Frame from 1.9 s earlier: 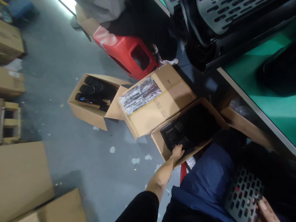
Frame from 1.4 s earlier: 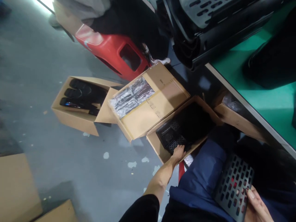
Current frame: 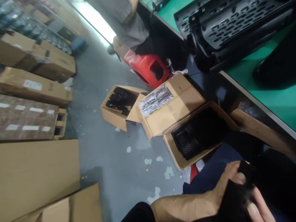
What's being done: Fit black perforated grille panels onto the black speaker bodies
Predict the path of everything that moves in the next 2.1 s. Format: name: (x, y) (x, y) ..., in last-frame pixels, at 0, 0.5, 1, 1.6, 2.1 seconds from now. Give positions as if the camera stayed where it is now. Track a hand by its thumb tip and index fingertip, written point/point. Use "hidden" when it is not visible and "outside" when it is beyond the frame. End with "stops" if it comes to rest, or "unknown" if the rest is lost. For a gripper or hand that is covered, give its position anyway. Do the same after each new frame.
black perforated grille panel: hidden hidden (251, 201) (238, 184) (230, 182)
black perforated grille panel: hidden (188, 145) (187, 148) (208, 168) (229, 181)

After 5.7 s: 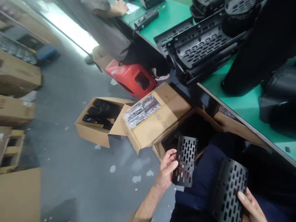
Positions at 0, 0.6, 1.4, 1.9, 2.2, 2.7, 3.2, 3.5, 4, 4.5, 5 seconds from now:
black perforated grille panel: hidden (223, 189) (226, 193) (237, 200) (241, 209) outside outside outside outside outside outside
black perforated grille panel: (185, 161) (216, 185) (222, 191) hidden hidden hidden hidden hidden hidden hidden hidden
left hand: (178, 161)/(175, 152) (208, 183)/(203, 167) (221, 190)/(210, 172) (226, 201)/(221, 179) (237, 189)/(229, 177) (261, 207)/(255, 201) (271, 215)/(265, 205) (265, 209)/(260, 204) (255, 200)/(252, 200) (253, 199)/(248, 197) (251, 199)/(247, 196)

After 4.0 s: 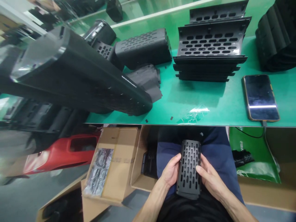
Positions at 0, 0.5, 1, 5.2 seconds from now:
left hand: (183, 154)/(187, 154) (181, 154)/(186, 154) (186, 154)/(189, 153) (152, 148)/(154, 149)
right hand: (197, 166)/(195, 153) (198, 165)/(195, 156) (207, 169)/(202, 159) unknown

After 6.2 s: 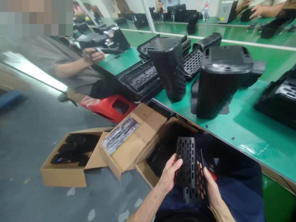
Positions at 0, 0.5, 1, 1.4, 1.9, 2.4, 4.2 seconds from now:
black perforated grille panel: (186, 162) (183, 170) (187, 177) (190, 180) (186, 172) (191, 176) (194, 186)
black perforated grille panel: (198, 182) (206, 172) hidden hidden hidden hidden hidden
left hand: (183, 161)/(183, 156) (186, 170)/(184, 162) (185, 172)/(186, 164) (185, 168)/(188, 167) (183, 162)/(187, 164) (187, 162)/(190, 168) (196, 171)/(196, 180)
right hand: (205, 167)/(192, 164) (210, 174)/(208, 158) (197, 184)/(200, 164) (199, 178)/(193, 168) (196, 170)/(191, 166) (200, 173)/(193, 170) (213, 178)/(206, 169)

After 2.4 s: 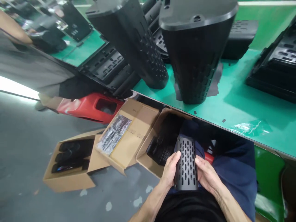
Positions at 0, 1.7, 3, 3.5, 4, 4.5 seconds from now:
black perforated grille panel: (186, 163) (190, 172) (203, 170) stops
left hand: (181, 151)/(186, 155) (190, 158)/(191, 165) (190, 157)/(185, 152) (190, 160)/(185, 152) (187, 156)/(184, 152) (188, 157)/(183, 152)
right hand: (194, 159)/(188, 157) (208, 162)/(201, 154) (221, 168)/(211, 166) (220, 168)/(211, 164) (223, 168)/(219, 169) (224, 167)/(220, 171)

